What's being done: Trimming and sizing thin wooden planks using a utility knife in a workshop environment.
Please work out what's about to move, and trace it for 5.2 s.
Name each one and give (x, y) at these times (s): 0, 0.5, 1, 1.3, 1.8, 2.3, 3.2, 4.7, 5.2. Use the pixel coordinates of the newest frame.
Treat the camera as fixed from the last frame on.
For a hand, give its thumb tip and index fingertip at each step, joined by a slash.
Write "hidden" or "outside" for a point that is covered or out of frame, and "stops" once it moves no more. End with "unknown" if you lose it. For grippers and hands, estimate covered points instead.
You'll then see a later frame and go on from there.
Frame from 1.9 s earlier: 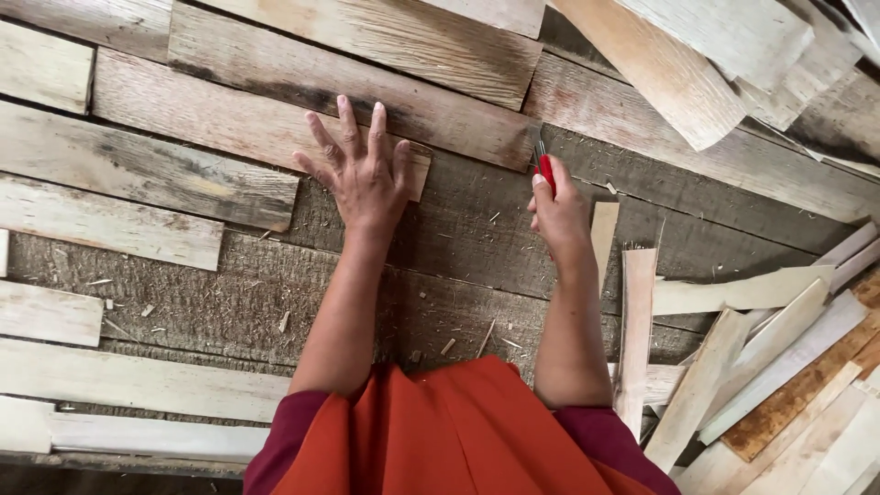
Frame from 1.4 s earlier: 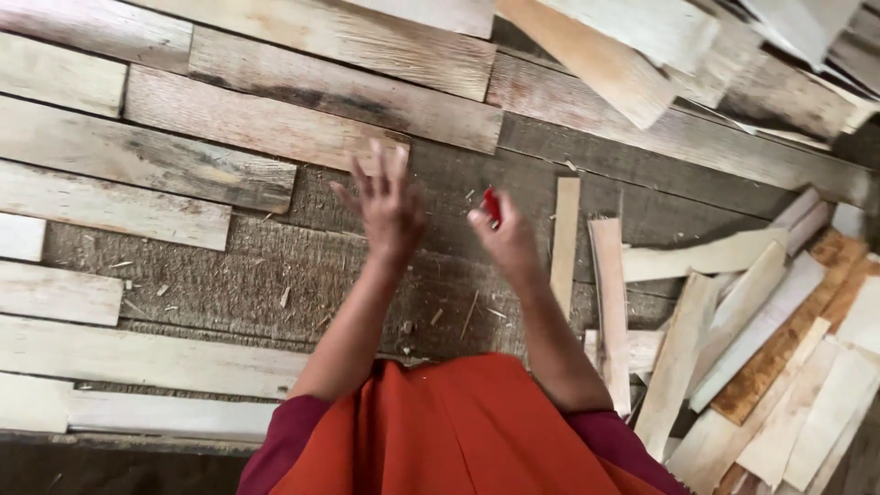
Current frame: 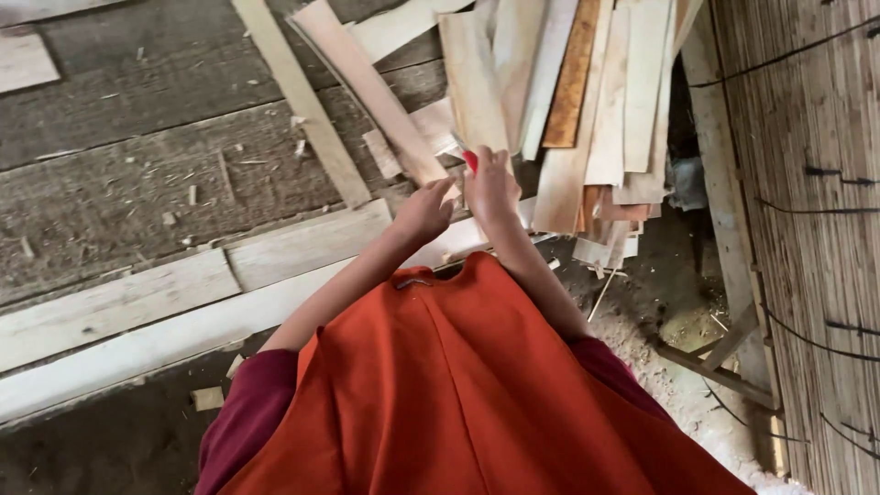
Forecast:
red utility knife: (470, 161) (490, 157) (525, 157) (539, 154) (495, 185) (515, 170) (349, 176) (295, 175) (277, 188)
wide pale speckled plank: (549, 71) (549, 71) (549, 71) (544, 88) (520, 94) (431, 93) (204, 137) (161, 179) (158, 179)
narrow straight tan wood strip: (303, 99) (303, 99) (303, 99) (303, 99) (303, 99) (303, 99) (303, 99) (254, 127) (253, 127)
smooth cream plank: (474, 89) (450, 111) (482, 116) (491, 122) stops
left hand: (451, 203)/(455, 179) (485, 150)/(448, 131) (472, 162)/(461, 125) (460, 168)/(463, 130) (494, 117)/(484, 116) (444, 139)/(439, 130) (251, 159)/(233, 156) (236, 156)/(215, 118) (234, 161)/(229, 119)
right hand: (470, 173)/(478, 157) (471, 168)/(477, 162) (517, 165)/(529, 150) (527, 166)/(535, 158) (505, 181)/(508, 174) (491, 171)/(494, 158) (320, 176)/(330, 164) (283, 187)/(290, 169) (272, 199)/(285, 169)

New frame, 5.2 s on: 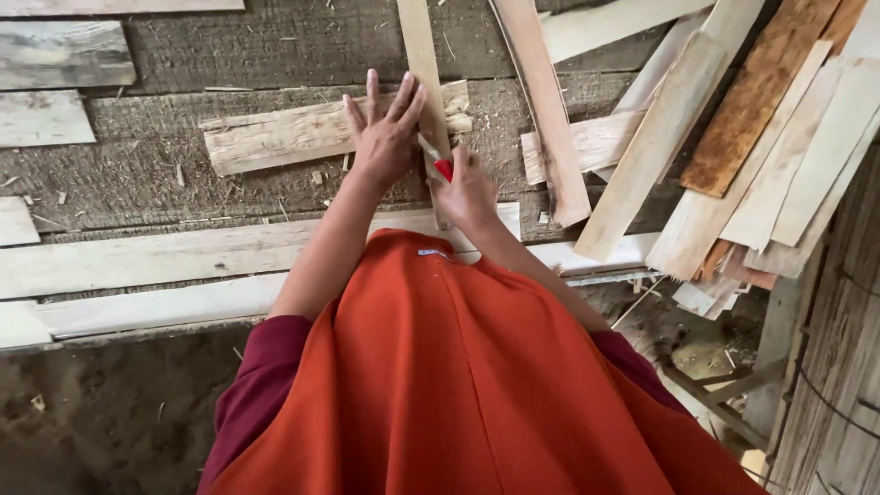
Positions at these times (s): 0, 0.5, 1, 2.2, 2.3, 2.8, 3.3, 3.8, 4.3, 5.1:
red utility knife: (443, 168) (502, 135) (458, 142) hidden hidden (454, 125) (456, 169) hidden hidden (448, 161)
left hand: (412, 132)/(423, 89) (430, 137)/(428, 91) (428, 147)/(425, 94) (433, 147)/(425, 94) (433, 145)/(424, 94) (427, 149)/(421, 95) stops
right hand: (433, 177)/(457, 152) (491, 113)/(497, 118) (448, 120)/(460, 101) (440, 156)/(453, 146) (438, 162)/(454, 149) (450, 132)/(459, 128) (429, 121)/(439, 114) (437, 150)/(449, 143) (441, 163)/(452, 152) (442, 170)/(455, 159)

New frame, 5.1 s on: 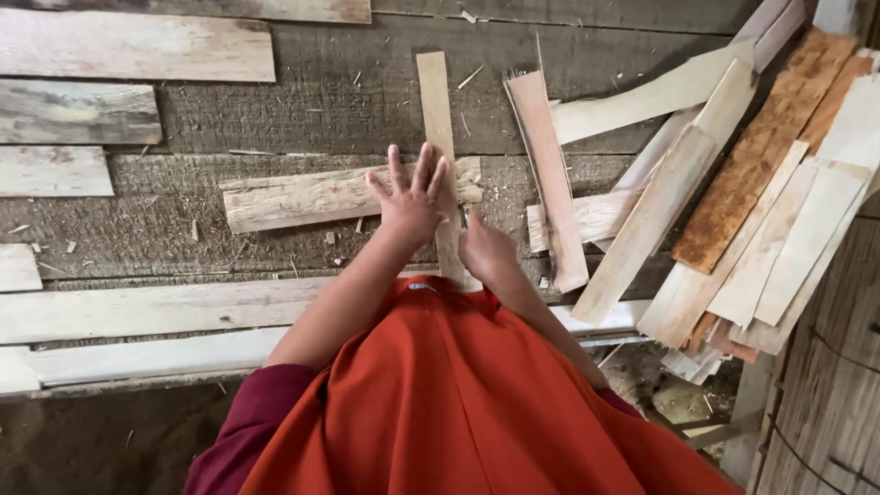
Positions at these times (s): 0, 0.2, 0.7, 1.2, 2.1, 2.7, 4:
red utility knife: (466, 224) (464, 191) hidden hidden hidden hidden hidden
right hand: (460, 234)/(472, 221) (461, 200)/(472, 199) (454, 185)/(464, 179) (454, 202)/(463, 196) (460, 190)/(473, 182) (456, 194)/(466, 183) (441, 241)/(463, 213)

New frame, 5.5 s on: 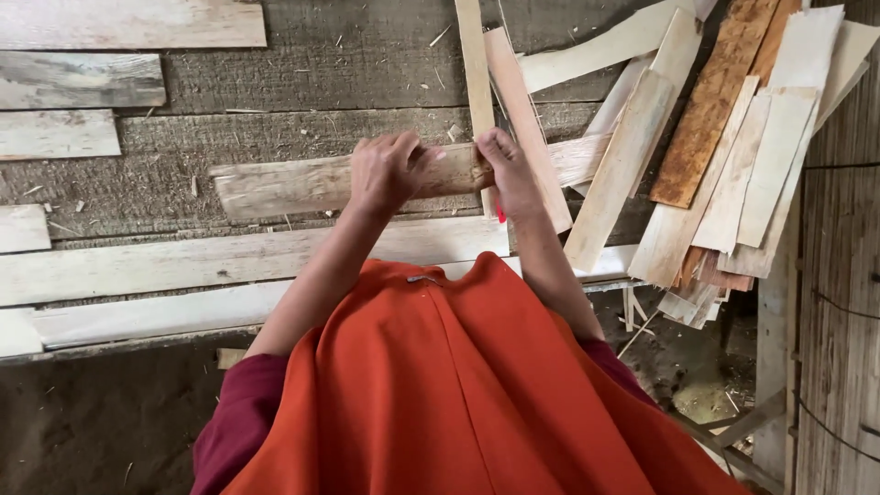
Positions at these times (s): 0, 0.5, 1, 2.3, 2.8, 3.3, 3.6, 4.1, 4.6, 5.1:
red utility knife: (500, 172) (504, 164) (497, 175) (505, 158) (503, 162) (507, 168) (463, 161) (441, 159) (444, 178) (441, 179)
wide pale speckled plank: (351, 182) (328, 188) (324, 196) (319, 188) (337, 178) (331, 179) (328, 182) stops
left hand: (434, 153)/(411, 152) (416, 154)/(404, 155) (406, 155)/(390, 157) (408, 144)/(389, 149) (412, 145)/(403, 147) (417, 163)/(411, 130) (421, 176)/(411, 133) stops
right hand: (482, 135)/(480, 144) (459, 156)/(461, 154) (458, 145)/(464, 128) (441, 150)/(451, 157) (494, 174)/(510, 150) (495, 165)/(515, 163) (462, 173)/(466, 164) (446, 175)/(449, 159) (454, 191)/(456, 182) (446, 194)/(452, 187)

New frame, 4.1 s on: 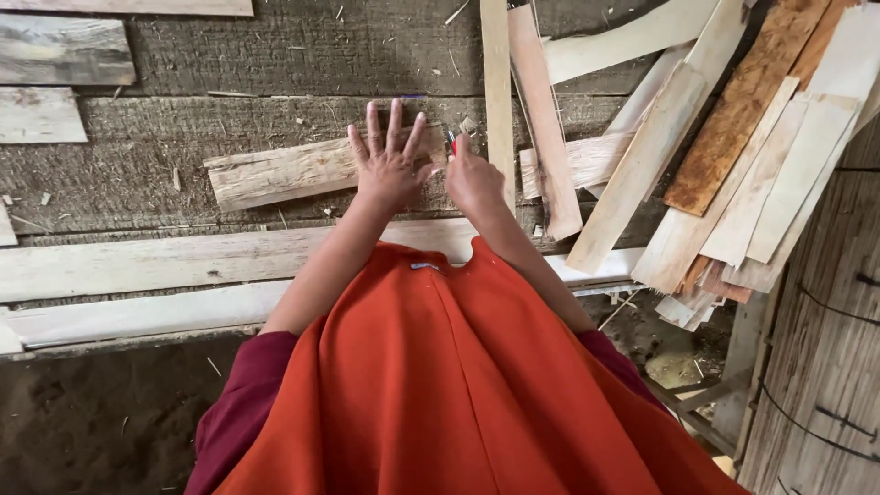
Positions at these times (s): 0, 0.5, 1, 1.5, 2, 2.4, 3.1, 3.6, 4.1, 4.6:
red utility knife: (452, 147) (457, 169) (454, 170) (454, 148) (468, 176) (497, 140) (525, 140) (492, 153) (473, 158) (475, 146)
wide pale speckled plank: (325, 168) (324, 168) (323, 166) (320, 164) (335, 82) (387, 103) (390, 144) (349, 148) (336, 153) (337, 151)
left hand: (431, 166)/(419, 115) (433, 163)/(417, 115) (430, 168)/(418, 116) (421, 166)/(422, 131) (354, 107)/(314, 91) (360, 107)/(374, 111) (385, 115)/(382, 128) (365, 115)/(361, 109) (417, 165)/(408, 112) (406, 128)/(386, 81)
right hand: (455, 161)/(458, 144) (463, 181)/(465, 170) (456, 183)/(461, 175) (438, 151)/(433, 136) (445, 163)/(458, 149) (481, 100)/(483, 95) (503, 113)/(509, 118) (470, 124)/(483, 130) (450, 138)/(458, 139) (457, 133)/(458, 129)

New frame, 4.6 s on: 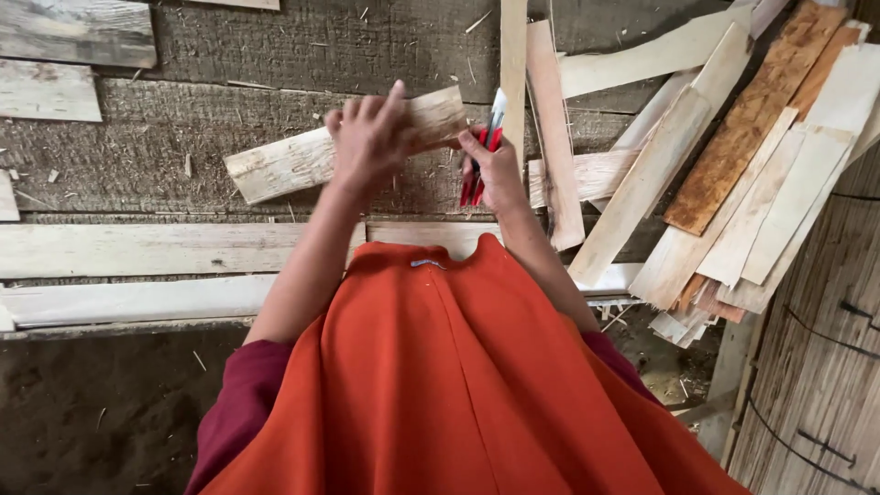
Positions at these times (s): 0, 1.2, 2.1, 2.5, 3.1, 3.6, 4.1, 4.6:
red utility knife: (483, 151) (458, 116) stops
wide pale speckled plank: (346, 144) (292, 58) (290, 28) stops
left hand: (417, 129)/(402, 81) (255, 58)/(256, 56) (272, 70)/(243, 30) (274, 40)/outside (276, 34)/outside (280, 34)/outside (281, 37)/outside (276, 32)/outside
right hand: (465, 137)/(466, 134) (378, 140)/(386, 68) (356, 76)/(329, 20) (334, 65)/(318, 15) (344, 67)/(318, 12) (349, 62)/(325, 11) (340, 57)/(329, 14) (346, 63)/(331, 18)

